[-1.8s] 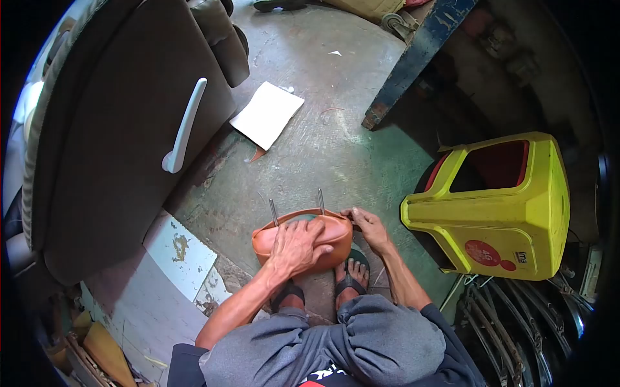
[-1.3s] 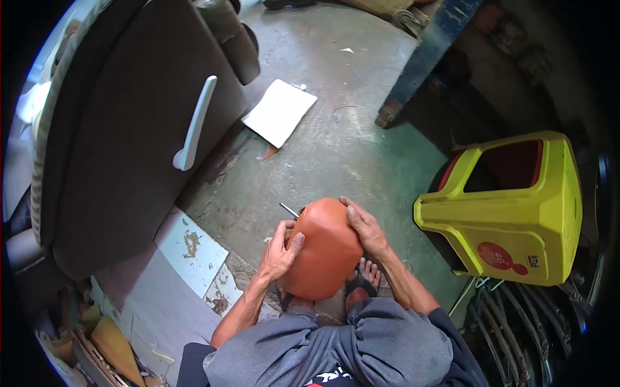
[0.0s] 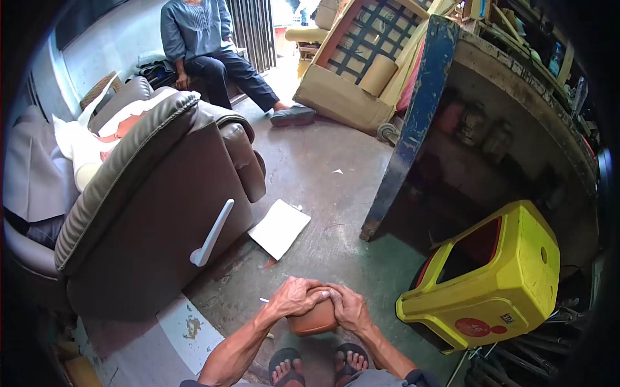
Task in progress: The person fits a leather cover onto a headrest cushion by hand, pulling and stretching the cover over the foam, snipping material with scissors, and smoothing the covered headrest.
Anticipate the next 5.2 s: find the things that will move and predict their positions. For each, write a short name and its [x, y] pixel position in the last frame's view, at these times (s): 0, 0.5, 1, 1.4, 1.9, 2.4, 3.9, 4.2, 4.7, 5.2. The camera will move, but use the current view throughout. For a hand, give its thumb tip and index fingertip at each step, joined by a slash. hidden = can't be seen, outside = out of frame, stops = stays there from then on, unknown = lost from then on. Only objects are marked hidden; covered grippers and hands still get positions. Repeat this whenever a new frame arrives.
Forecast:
orange-brown leather headrest: [312, 312] [321, 315] [310, 317] [301, 315] [300, 315] [293, 332] [291, 336] [299, 319] [292, 338] [281, 335]
orange-handled scissors: hidden hidden hidden hidden hidden hidden hidden hidden [587, 142] [523, 237]
left hand: [328, 291]/[324, 286] [326, 294]/[325, 288] [312, 300]/[308, 281] [303, 295]/[301, 282] [299, 293]/[302, 285] [287, 317]/[287, 302] [290, 324]/[287, 318] [280, 308]/[277, 304] [282, 313]/[272, 317] [273, 313]/[272, 314]
right hand: [329, 292]/[327, 285] [332, 292]/[327, 286] [316, 293]/[318, 280] [307, 297]/[304, 281] [307, 292]/[303, 284] [296, 319]/[292, 303] [367, 283]/[362, 284] [565, 242]/[567, 237] [577, 160]/[577, 154] [512, 318]/[514, 285]

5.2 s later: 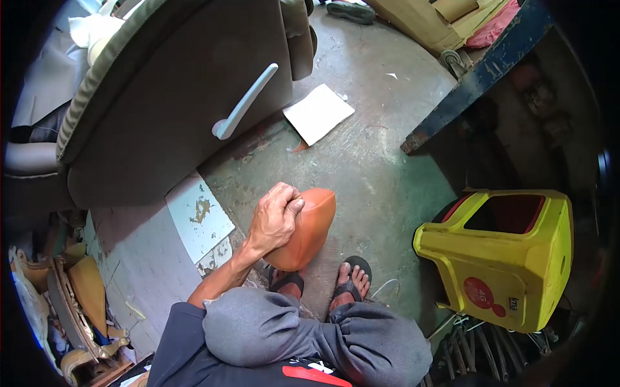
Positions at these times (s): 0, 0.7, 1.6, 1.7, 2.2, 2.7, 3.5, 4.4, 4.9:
orange-brown leather headrest: [300, 229] [297, 229] [295, 229] [295, 230] [304, 228] [330, 214] [333, 222] [330, 219] [329, 215]
orange-handled scissors: [568, 230] [341, 243] [385, 223] [391, 221] stops
left hand: [298, 201]/[296, 202] [291, 204]/[289, 205] [303, 223]/[291, 200] [306, 225]/[297, 203] [290, 211]/[292, 195] [314, 189]/[312, 184] [314, 205]/[310, 202] [316, 204]/[313, 193] [302, 190]/[297, 174]
right hand: [544, 306]/[556, 271] [347, 264]/[360, 238] [380, 235]/[392, 226] [363, 227]/[376, 212] [354, 203]/[348, 197] [363, 213]/[372, 209] [363, 217]/[375, 204] [348, 211]/[357, 199] [336, 213]/[344, 195]

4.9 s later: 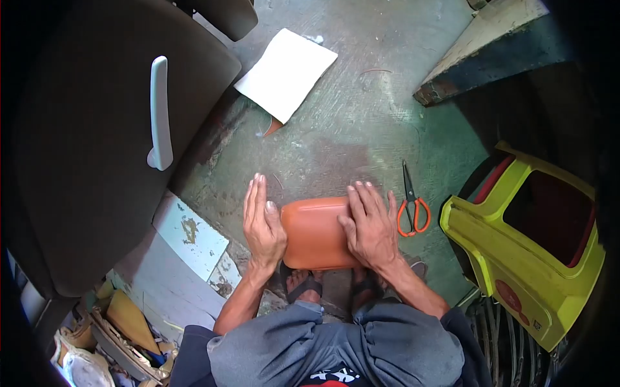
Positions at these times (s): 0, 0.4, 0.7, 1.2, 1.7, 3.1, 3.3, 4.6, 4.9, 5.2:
left hand: [284, 208]/[273, 182] [300, 216]/[299, 205] [303, 210]/[302, 210] [308, 226]/[304, 199] [321, 229]/[310, 198] [306, 233]/[303, 212] [306, 242]/[297, 208] [348, 240]/[350, 236] [346, 240]/[349, 234] [337, 256]/[343, 253]
right hand: [338, 225]/[345, 197] [330, 224]/[335, 198] [327, 213]/[333, 211] [342, 211]/[346, 196] [349, 226]/[358, 197] [377, 224]/[375, 202] [378, 263]/[373, 237] [396, 232]/[396, 222] [422, 224]/[414, 229] [390, 238]/[396, 217]

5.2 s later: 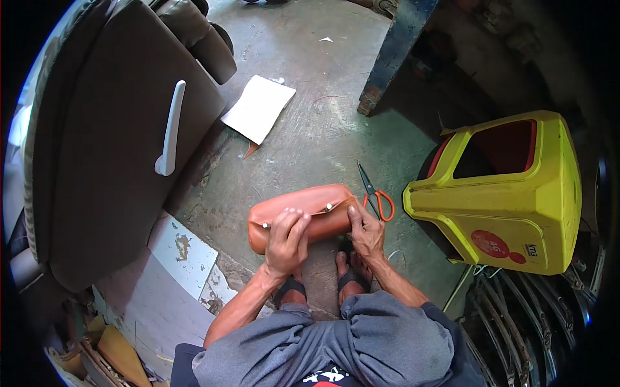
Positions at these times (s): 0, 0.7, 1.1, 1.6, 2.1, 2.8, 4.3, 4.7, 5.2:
orange-brown leather headrest: [302, 219] [297, 217] [297, 221] [300, 240] [305, 237] [310, 254] [314, 249] [300, 239] [311, 236]
left hand: [307, 227]/[309, 218] [272, 229]/[265, 223] [269, 235]/[265, 227] [281, 255]/[277, 247] [274, 252]/[276, 242] [305, 282]/[305, 276] [267, 236]/[272, 233] [287, 264]/[287, 250] [311, 272]/[305, 253]
right hand: [350, 208]/[354, 197] [331, 214]/[331, 198] [332, 218]/[330, 210] [335, 241]/[331, 228] [341, 246]/[332, 231] [356, 269]/[346, 261] [340, 258]/[354, 218] [323, 222]/[308, 189] [323, 201]/[327, 206]

